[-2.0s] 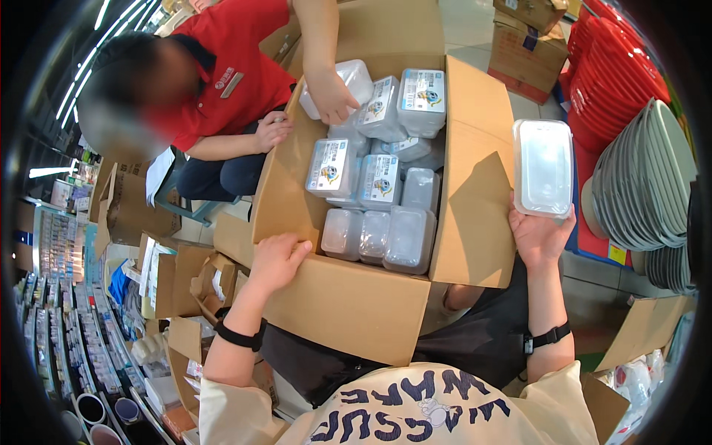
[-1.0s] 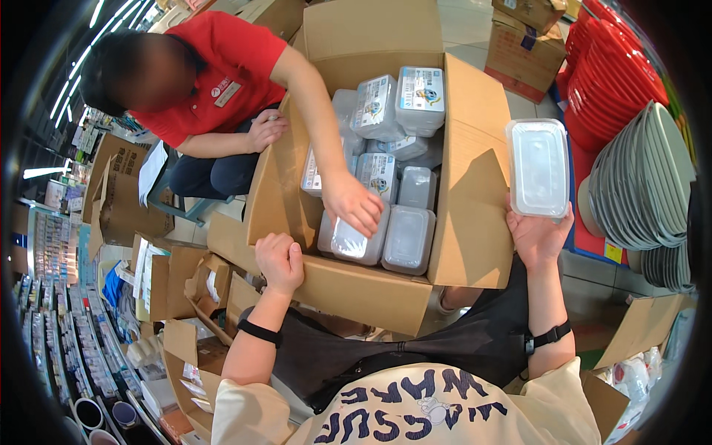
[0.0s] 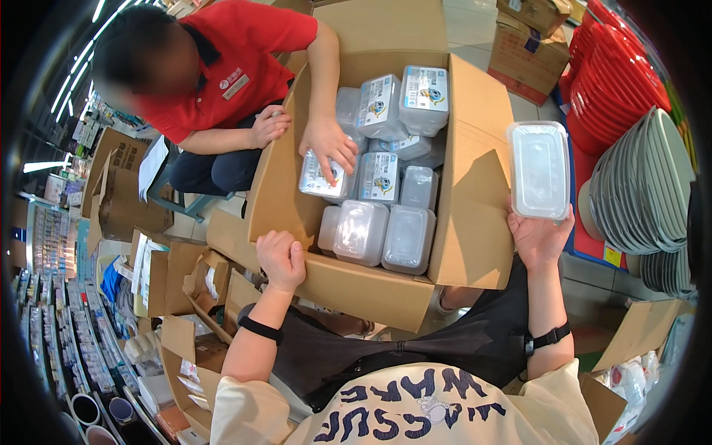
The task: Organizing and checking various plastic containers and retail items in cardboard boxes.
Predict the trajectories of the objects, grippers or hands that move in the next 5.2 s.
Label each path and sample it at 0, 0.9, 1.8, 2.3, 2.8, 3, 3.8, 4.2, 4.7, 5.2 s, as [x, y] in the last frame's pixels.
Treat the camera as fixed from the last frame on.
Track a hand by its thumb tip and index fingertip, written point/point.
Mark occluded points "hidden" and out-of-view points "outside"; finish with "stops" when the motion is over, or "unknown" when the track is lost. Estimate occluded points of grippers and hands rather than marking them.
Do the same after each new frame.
wrapped pack of clear plastic food containers: [538, 170] [540, 170] [540, 169] [540, 170] [539, 170] [539, 171] [538, 169] [538, 168] [360, 251] [216, 349]
left hand: [300, 242]/[293, 252] [303, 242]/[295, 249] [305, 241]/[299, 247] [307, 241]/[300, 248] [308, 242]/[299, 249] [307, 242]/[299, 249] [292, 241]/[279, 230] [329, 239]/[307, 220] [311, 288]/[318, 247] [204, 343]/[222, 312]
right hand: [570, 205]/[537, 181] [571, 204]/[541, 178] [571, 204]/[541, 178] [572, 203]/[542, 177] [571, 204]/[540, 178] [571, 204]/[540, 179] [571, 205]/[539, 179] [570, 203]/[538, 177] [406, 336]/[425, 260] [453, 252]/[459, 224]

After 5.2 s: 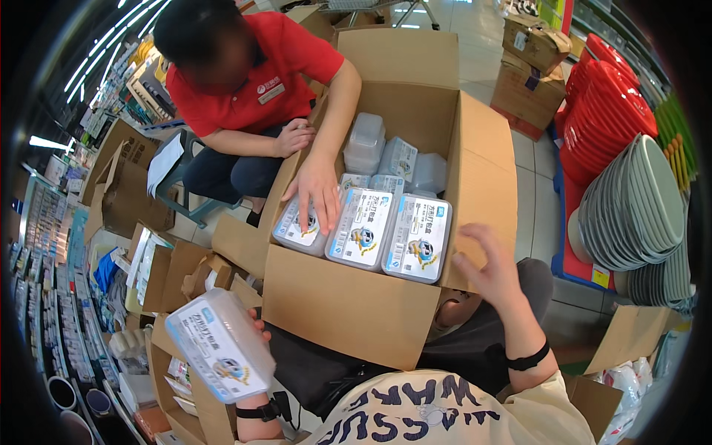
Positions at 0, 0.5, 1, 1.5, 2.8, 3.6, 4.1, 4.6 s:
left hand: [208, 337]/[230, 308] [221, 332]/[240, 317] [217, 332]/[238, 318] stops
right hand: [456, 259]/[462, 235] [462, 225]/[462, 207] [456, 187]/[455, 188] [461, 191]/[458, 190] stops

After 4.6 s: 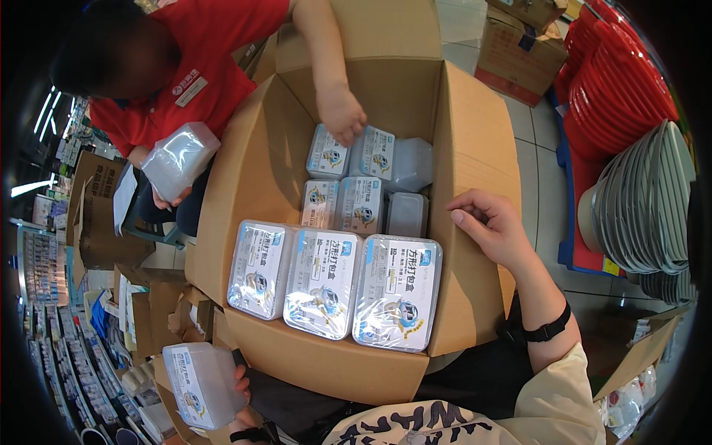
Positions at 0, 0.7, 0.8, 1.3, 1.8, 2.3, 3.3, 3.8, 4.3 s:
wrapped pack of clear plastic food containers: [202, 385] [203, 385] [203, 385] [203, 385] [203, 386] [203, 387] [211, 407] [243, 383] [239, 277]
left hand: [204, 378]/[222, 361] [202, 378]/[221, 361] [202, 378]/[221, 360] [206, 375]/[223, 357] [208, 373]/[226, 360] [204, 380]/[222, 366] [214, 357]/[237, 340] [205, 345]/[234, 329] [175, 302]/[221, 269]
right hand: [454, 215]/[451, 212] [454, 214]/[451, 212] [454, 214]/[450, 212] [456, 214]/[452, 210] [455, 215]/[452, 211] [458, 218]/[456, 214] [613, 165]/[603, 124] unknown

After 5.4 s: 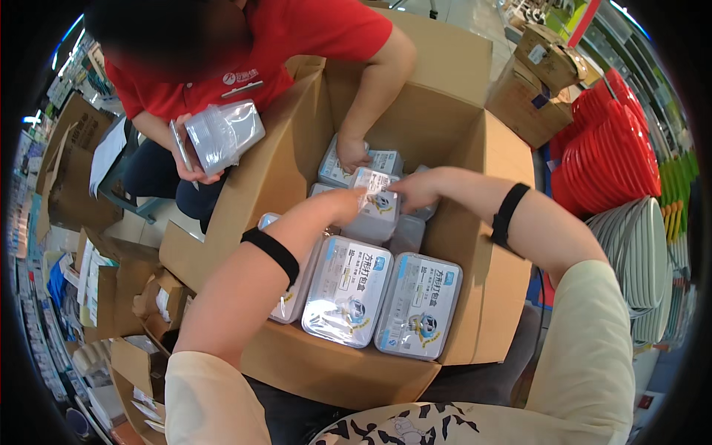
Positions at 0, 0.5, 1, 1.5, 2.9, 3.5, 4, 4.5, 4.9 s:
wrapped pack of clear plastic food containers: [373, 204] [386, 211] [382, 210] [382, 213] [382, 213] hidden hidden hidden hidden
wrapped pack of clear plastic food containers: [421, 200] [435, 202] [438, 202] [432, 221] [432, 221] hidden hidden hidden hidden
large cardboard box with handwriting: [362, 236] [362, 236] [362, 236] [362, 236] [372, 237] [372, 201] [383, 215] [469, 204] [473, 147]
left hand: [352, 210]/[361, 182] [360, 233]/[362, 230] [350, 236]/[351, 230] [354, 297]/[349, 269] [163, 337]/[172, 294] [314, 326]/[305, 314] [286, 278]/[271, 259] [400, 234]/[384, 198] [426, 219]/[424, 152]
right hand: [404, 208]/[390, 186] [425, 183]/[417, 160] [445, 184]/[424, 175] [441, 195]/[434, 175] [547, 327]/[540, 274] [410, 336]/[426, 290] [404, 367]/[424, 332] [491, 320]/[516, 279] [525, 249]/[532, 204]

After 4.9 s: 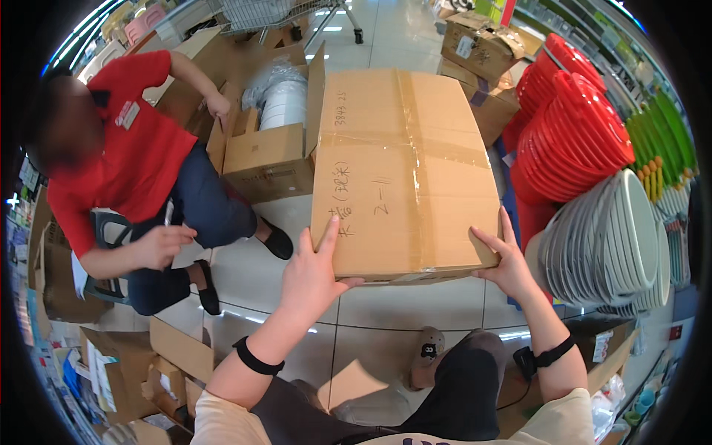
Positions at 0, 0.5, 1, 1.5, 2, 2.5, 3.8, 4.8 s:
large cardboard box with handwriting: [403, 178] [352, 122] [372, 96] [363, 53] [367, 47] stops
small worn cardboard box with clear tape: [482, 48] [482, 48] [482, 48] [482, 48] [485, 47] [485, 23] [303, 302] [272, 223]
left hand: [356, 281]/[334, 218] [293, 183]/[298, 139] [327, 130]/[326, 92] [322, 61]/[329, 38] [474, 44]/[468, 30] outside/[429, 3] [241, 357]/[241, 359] outside
right hand: [474, 278]/[472, 230] [420, 190]/[416, 150] [436, 132]/[424, 106] [410, 65]/[402, 45] [504, 58]/[518, 54] [539, 53]/[538, 50] [362, 301]/[359, 286] [494, 131]/[494, 126]

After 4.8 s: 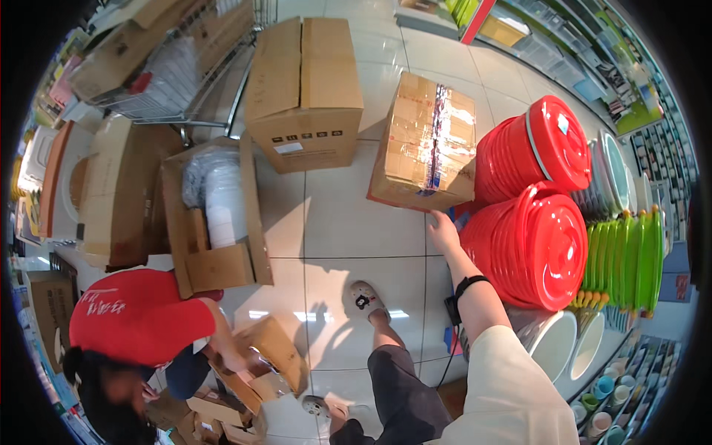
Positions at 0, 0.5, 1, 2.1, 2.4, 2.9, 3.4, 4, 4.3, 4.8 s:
cardboard box with blue tape: [425, 142] [425, 142] [425, 142] [416, 137] [414, 145] [395, 189] [404, 180] [397, 187] [399, 219] [387, 323]
left hand: outside [332, 434]/[335, 431] outside unknown
right hand: [430, 229]/[433, 215] [429, 316]/[428, 318] [531, 354]/[519, 358] [448, 185]/[447, 185] [452, 200]/[451, 198] [429, 248]/[429, 245] [380, 249]/[389, 225] [383, 246]/[387, 239] [393, 292]/[391, 287] [392, 391]/[390, 389]

